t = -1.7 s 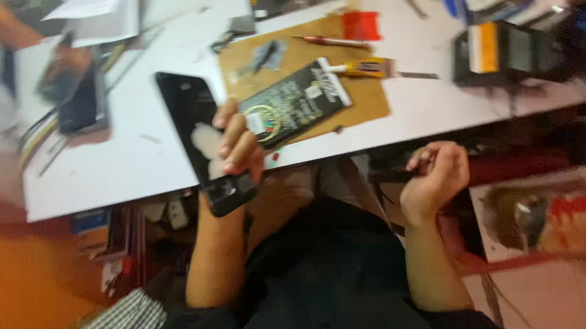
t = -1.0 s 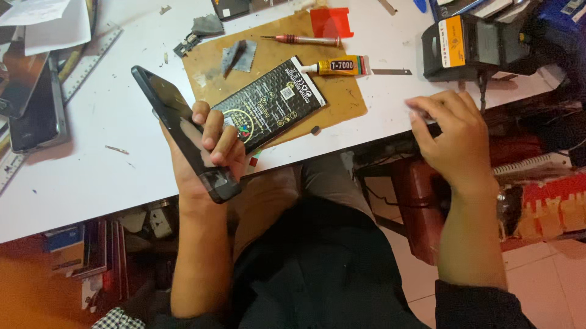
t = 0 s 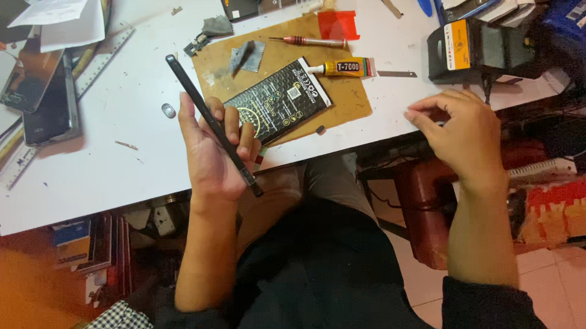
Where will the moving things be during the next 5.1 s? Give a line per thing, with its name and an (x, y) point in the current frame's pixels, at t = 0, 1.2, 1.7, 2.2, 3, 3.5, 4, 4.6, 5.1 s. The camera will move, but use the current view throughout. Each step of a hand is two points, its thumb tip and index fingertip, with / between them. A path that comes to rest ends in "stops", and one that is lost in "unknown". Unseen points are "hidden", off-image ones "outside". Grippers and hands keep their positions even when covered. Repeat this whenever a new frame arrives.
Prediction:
black smartphone with purple lock screen: (214, 125) (212, 129) (216, 130) (217, 125) (244, 114) (205, 157) (201, 171) (247, 153) (245, 146)
small clear plastic pry sheet: hidden hidden hidden hidden hidden hidden (411, 167) (241, 121) (236, 112)
left hand: (186, 99)/(221, 126) (178, 106)/(207, 132) (183, 108)/(210, 143) (184, 104)/(210, 142) (219, 115)/(234, 100) (166, 126)/(216, 147) (155, 142)/(214, 156) (234, 132)/(243, 124) (230, 126)/(243, 116)
right hand: (409, 117)/(413, 115) (412, 122)/(418, 109) (409, 115)/(415, 115) (420, 114)/(420, 119) (415, 130)/(412, 114) (426, 123)/(427, 128) (436, 160)/(432, 166) (252, 111)/(275, 111) (243, 103)/(259, 104)

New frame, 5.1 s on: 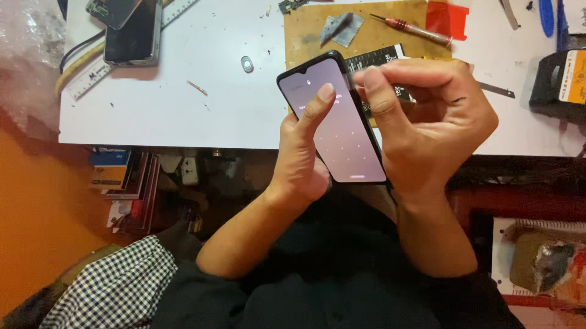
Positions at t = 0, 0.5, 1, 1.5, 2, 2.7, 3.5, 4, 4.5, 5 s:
black smartphone with purple lock screen: (333, 119) (331, 120) (329, 121) (329, 133) (307, 149) (297, 161) (312, 163) (317, 83) (324, 87) (321, 87)
small clear plastic pry sheet: (356, 79) (352, 76) (347, 78) (344, 88) (323, 117) (289, 161) (313, 139) hidden hidden hidden
left hand: (330, 93)/(338, 86) (325, 91)/(345, 93) (335, 96)/(337, 83) (332, 103)/(344, 85) (285, 147)/(312, 155) (275, 165)/(310, 162) (294, 162)/(326, 178) (308, 65)/(322, 60) (290, 59)/(332, 53) (286, 60)/(330, 55)
right hand: (368, 71)/(387, 77) (365, 69)/(382, 76) (361, 74)/(379, 76) (354, 87)/(370, 86) (327, 123)/(338, 127) (291, 167)/(323, 154) (326, 140)/(344, 121) (516, 118)/(513, 110) (500, 139)/(494, 135) (491, 142)/(492, 136)

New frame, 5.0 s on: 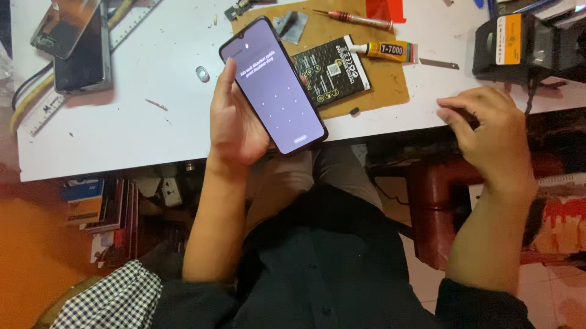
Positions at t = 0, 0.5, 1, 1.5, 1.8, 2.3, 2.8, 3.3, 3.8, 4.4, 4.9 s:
black smartphone with purple lock screen: (273, 86) (278, 93) (279, 90) (275, 90) (277, 122) (315, 163) (320, 164) (310, 160) (305, 154) (303, 141) (275, 112)
small clear plastic pry sheet: hidden hidden hidden hidden hidden (389, 142) (312, 107) (300, 98) (293, 95) (288, 76) (257, 40)
left hand: (233, 65)/(275, 55) (233, 67)/(280, 56) (233, 65)/(281, 54) (232, 67)/(267, 50) (240, 83)/(290, 81) (290, 135)/(299, 153) (299, 132)/(301, 154) (289, 121)/(296, 142) (285, 114)/(302, 128) (289, 98)/(300, 115) (250, 60)/(274, 71)
right hand: (442, 114)/(442, 108) (448, 112)/(441, 123) (437, 120)/(442, 102) (455, 118)/(454, 128) (490, 165)/(475, 174) (405, 124)/(425, 104) (311, 96)/(341, 78) (295, 84)/(319, 71) (288, 88)/(311, 73) (282, 56)/(299, 57) (257, 33)/(270, 34)

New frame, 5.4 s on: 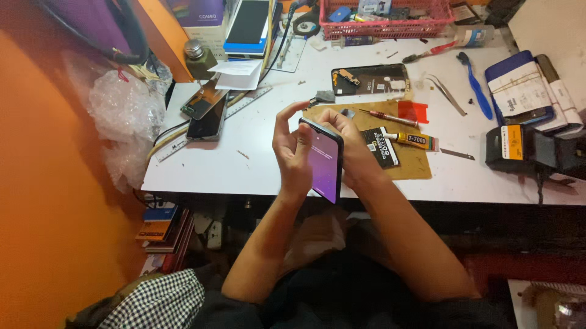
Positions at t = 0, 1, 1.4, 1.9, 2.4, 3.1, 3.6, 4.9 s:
black smartphone with purple lock screen: (322, 161) (306, 135) (308, 140) (300, 144) (309, 145) (310, 148) (317, 150) (327, 165)
left hand: (302, 128)/(303, 108) (284, 112)/(306, 95) (288, 123)/(311, 123) (290, 127)/(306, 125) (297, 128)/(312, 128) (296, 133)/(311, 131) (301, 134)/(315, 132) (320, 164)/(311, 135)
right hand: (314, 129)/(320, 135) (375, 149)/(324, 147) (461, 183)/(446, 185) (480, 189)/(476, 182) (454, 192)/(456, 187) (454, 190)/(453, 186) (450, 190)/(454, 189) (393, 169)/(437, 132)

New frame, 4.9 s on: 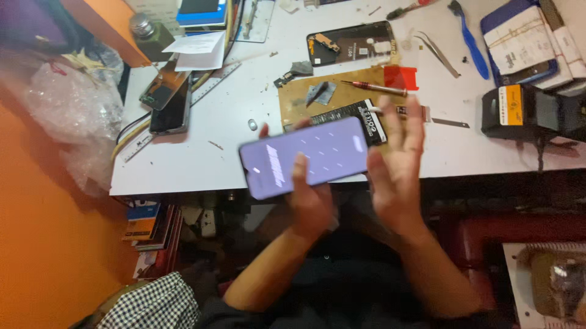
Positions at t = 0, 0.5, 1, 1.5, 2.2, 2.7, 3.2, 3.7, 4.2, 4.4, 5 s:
black smartphone with purple lock screen: (304, 157) (325, 193) (328, 186) (328, 186) (320, 187) (322, 188) (322, 186) (319, 191) (313, 194) (311, 194) (294, 177)
small clear plastic pry sheet: hidden hidden hidden (324, 138) (310, 133) (308, 135) (310, 136) (313, 141) (305, 161) (298, 159) hidden
left hand: (296, 158)/(284, 124) (315, 181)/(326, 160) (314, 153)/(325, 151) (316, 152)/(325, 155) (296, 144)/(321, 147) (304, 146)/(311, 157) (309, 148)/(317, 164) (309, 158)/(311, 173) (302, 180)/(304, 179) (299, 180)/(292, 171) (275, 145)/(277, 152)
right hand: (378, 156)/(427, 110) (338, 155)/(332, 115) (350, 128)/(364, 99) (326, 130)/(333, 104) (310, 126)/(309, 110) (310, 127)/(307, 114) (312, 126)/(307, 115) (318, 124)/(322, 103) (310, 150)/(331, 140) (307, 163)/(330, 150) (392, 78)/(395, 81)

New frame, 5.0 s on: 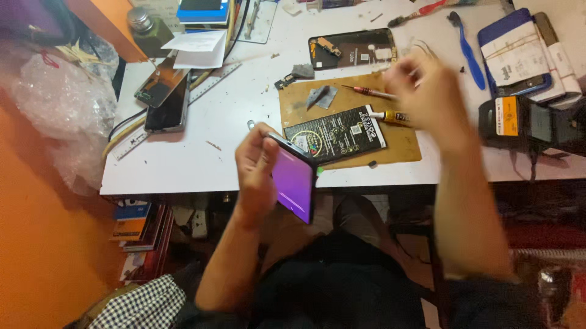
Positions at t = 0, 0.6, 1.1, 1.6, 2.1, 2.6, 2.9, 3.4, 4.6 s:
black smartphone with purple lock screen: (292, 178) (302, 141) (307, 116) (314, 120) (310, 119) (314, 118) (317, 117) stops
left hand: (274, 145)/(274, 152) (288, 122)/(306, 123) (292, 94)/(307, 102) (295, 105)/(314, 109) (294, 101)/(313, 104) (298, 97)/(314, 92) (300, 95)/(318, 93) (303, 95)/(321, 95) (306, 93)/(322, 91)
right hand: (389, 80)/(392, 83) (426, 22)/(428, 9) (321, 79)/(308, 82) (314, 99)/(309, 96) (308, 92)/(312, 91) (318, 69)/(313, 80) (310, 75)/(310, 81) (312, 80)/(316, 83) (314, 70)/(310, 74)

